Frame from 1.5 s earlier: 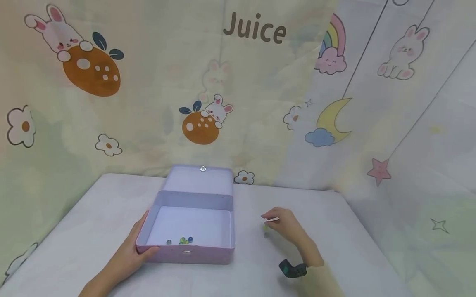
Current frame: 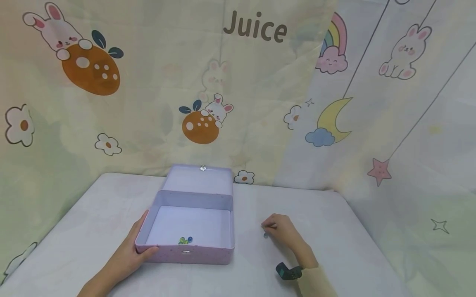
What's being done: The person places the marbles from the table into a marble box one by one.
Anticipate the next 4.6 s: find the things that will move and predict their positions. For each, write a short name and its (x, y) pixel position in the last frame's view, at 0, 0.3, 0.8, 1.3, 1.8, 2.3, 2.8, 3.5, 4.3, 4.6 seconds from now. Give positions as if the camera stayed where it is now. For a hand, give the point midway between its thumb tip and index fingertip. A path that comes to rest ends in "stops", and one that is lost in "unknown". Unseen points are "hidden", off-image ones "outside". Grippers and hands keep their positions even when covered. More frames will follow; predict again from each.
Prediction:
green glass marble: (263, 225) (262, 225) (260, 221) (247, 213) (229, 212) (212, 215) (204, 220) (196, 223) stops
right hand: (265, 230) (266, 230) (263, 224) (248, 217) (230, 215) (215, 218) (207, 222) (199, 225) (197, 225) (201, 211)

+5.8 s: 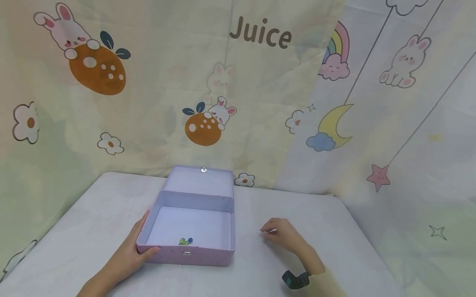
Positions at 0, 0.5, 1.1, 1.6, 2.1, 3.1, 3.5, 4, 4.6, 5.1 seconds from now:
gray-blue glass marble: (265, 238) (264, 238) (264, 238) (260, 232) (250, 221) (213, 211) (201, 213) (197, 213) (194, 217) (177, 231)
right hand: (265, 235) (266, 241) (265, 240) (262, 234) (251, 225) (214, 215) (205, 217) (202, 219) (199, 224) (197, 217)

